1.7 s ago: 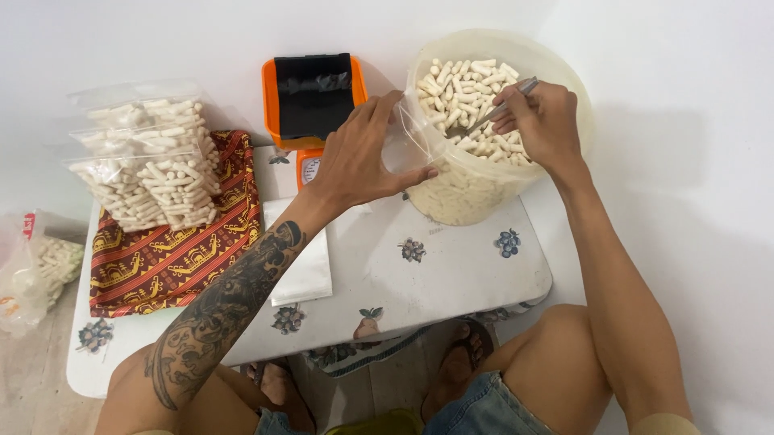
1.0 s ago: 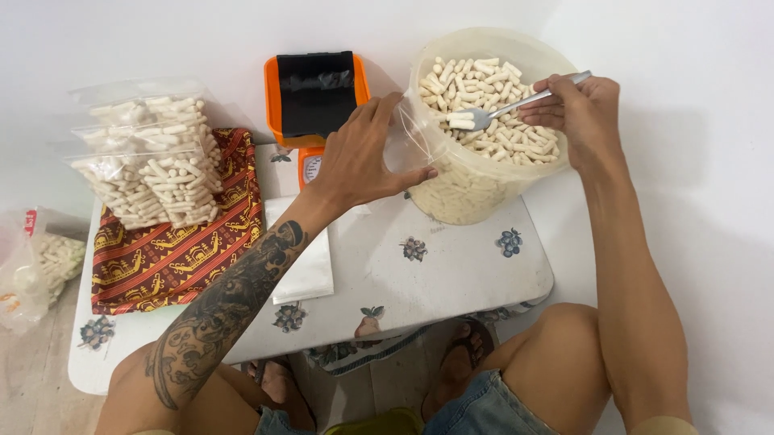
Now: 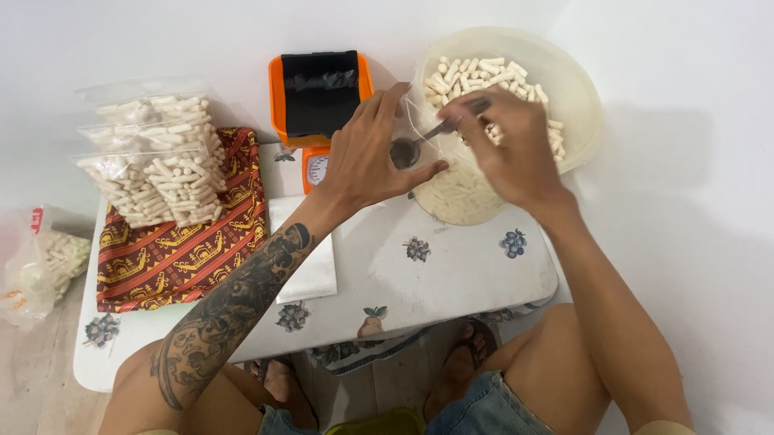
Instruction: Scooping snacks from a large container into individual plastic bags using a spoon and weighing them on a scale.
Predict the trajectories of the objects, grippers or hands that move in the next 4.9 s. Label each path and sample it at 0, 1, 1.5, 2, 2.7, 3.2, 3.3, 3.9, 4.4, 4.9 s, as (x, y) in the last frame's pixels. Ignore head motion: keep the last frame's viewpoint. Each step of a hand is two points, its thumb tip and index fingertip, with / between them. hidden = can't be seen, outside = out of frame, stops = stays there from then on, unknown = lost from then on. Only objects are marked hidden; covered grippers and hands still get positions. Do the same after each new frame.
metal spoon: (435, 130) (516, 107) (526, 102) (501, 103) (516, 87) (505, 112) (509, 108) (525, 99) (459, 109) (500, 114)
left hand: (449, 165)/(408, 88) (443, 167)/(405, 92) (441, 174)/(405, 102) (442, 179)/(411, 108) (440, 172)/(405, 99) stops
right hand: (457, 104)/(443, 112) (544, 83)/(528, 95) (560, 76)/(543, 92) (532, 70)/(516, 83) (552, 59)/(532, 74) (518, 88)/(502, 107) (528, 82)/(512, 99) (561, 67)/(540, 86) (496, 77)/(476, 92) (512, 92)/(498, 110)

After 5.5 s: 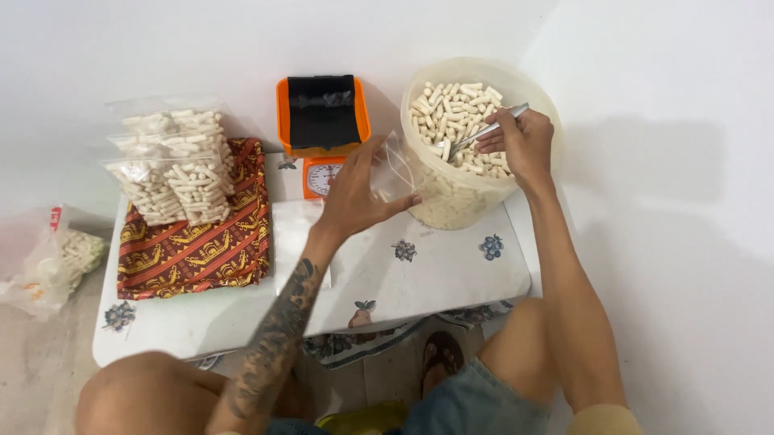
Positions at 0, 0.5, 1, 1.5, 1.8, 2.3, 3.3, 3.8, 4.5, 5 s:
metal spoon: (481, 133) (483, 135) (471, 132) (402, 169) (397, 172) (411, 164) (478, 132) (494, 133) (420, 153) (430, 145)
left hand: (420, 201)/(384, 133) (424, 200)/(387, 145) (423, 191)/(384, 138) (416, 194)/(385, 139) (413, 198)/(388, 139) (415, 199)/(394, 140) (409, 203)/(382, 145) (419, 200)/(390, 143) (424, 184)/(381, 135) (425, 185)/(382, 135)
right hand: (502, 111)/(487, 123) (512, 114)/(498, 123) (506, 107)/(490, 117) (417, 146)/(411, 153) (406, 155)/(403, 162) (423, 150)/(419, 157) (493, 116)/(478, 124) (527, 109)/(508, 119) (428, 142)/(424, 149) (455, 126)/(448, 133)

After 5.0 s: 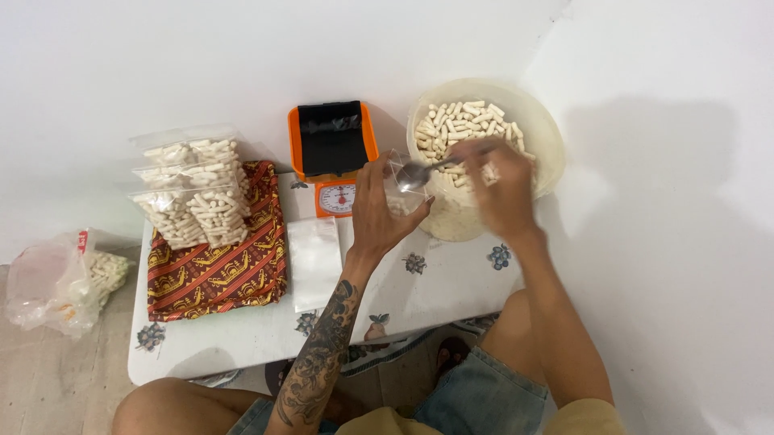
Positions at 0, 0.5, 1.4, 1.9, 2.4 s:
metal spoon: (438, 164) (471, 157) (493, 141) (421, 178) (430, 167)
right hand: (461, 147)/(455, 152) (485, 137)/(478, 152) (525, 117)/(508, 127) (430, 164)/(425, 171) (437, 158)/(430, 164)

